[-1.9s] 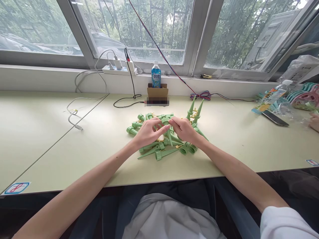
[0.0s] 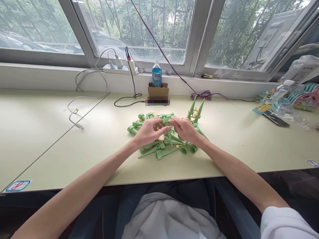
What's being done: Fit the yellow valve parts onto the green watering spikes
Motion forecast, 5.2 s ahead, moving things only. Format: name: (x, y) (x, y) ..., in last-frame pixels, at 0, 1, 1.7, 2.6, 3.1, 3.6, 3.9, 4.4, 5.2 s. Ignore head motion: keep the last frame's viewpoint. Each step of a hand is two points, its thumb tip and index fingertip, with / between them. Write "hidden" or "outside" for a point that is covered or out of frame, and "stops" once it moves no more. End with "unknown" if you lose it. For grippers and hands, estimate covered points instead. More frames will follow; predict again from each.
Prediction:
left hand: (172, 128)/(165, 131) (171, 128)/(169, 121) (169, 123)/(167, 117) stops
right hand: (171, 120)/(178, 127) (169, 123)/(175, 130) (168, 123)/(170, 128) (168, 122)/(171, 129) stops

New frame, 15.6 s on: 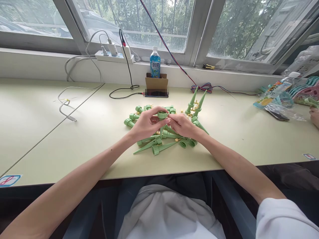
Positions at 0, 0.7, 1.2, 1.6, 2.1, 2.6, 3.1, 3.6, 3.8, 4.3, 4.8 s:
left hand: (170, 121)/(169, 115) (171, 120)/(169, 115) (170, 120)/(168, 114) (170, 121)/(169, 115) (170, 121)/(169, 115) (169, 120)/(169, 114) (168, 122)/(170, 114) (166, 114)/(167, 109) (166, 113)/(166, 109) (168, 116)/(163, 114) (166, 114)/(163, 113)
right hand: (166, 119)/(173, 126) (166, 118)/(171, 126) (166, 119)/(170, 126) (167, 120)/(171, 126) (166, 119)/(170, 128) (166, 118)/(169, 127) (166, 117)/(171, 128) (167, 114)/(169, 123) (167, 115)/(168, 122) (166, 117)/(172, 123) (163, 119)/(170, 125)

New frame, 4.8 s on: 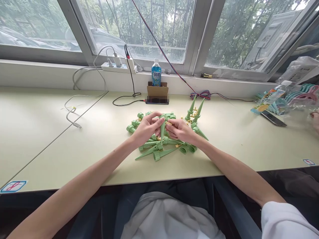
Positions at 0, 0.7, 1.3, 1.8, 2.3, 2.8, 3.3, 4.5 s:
left hand: (167, 120)/(164, 120) (167, 120)/(164, 119) (166, 120)/(164, 118) (166, 118)/(166, 116) (166, 119)/(167, 125) (166, 118)/(171, 117) (172, 129)/(172, 119) (169, 127)/(173, 121)
right hand: (164, 125)/(171, 131) (165, 125)/(170, 132) (165, 125)/(169, 133) (165, 120)/(168, 132) (167, 118)/(168, 134) stops

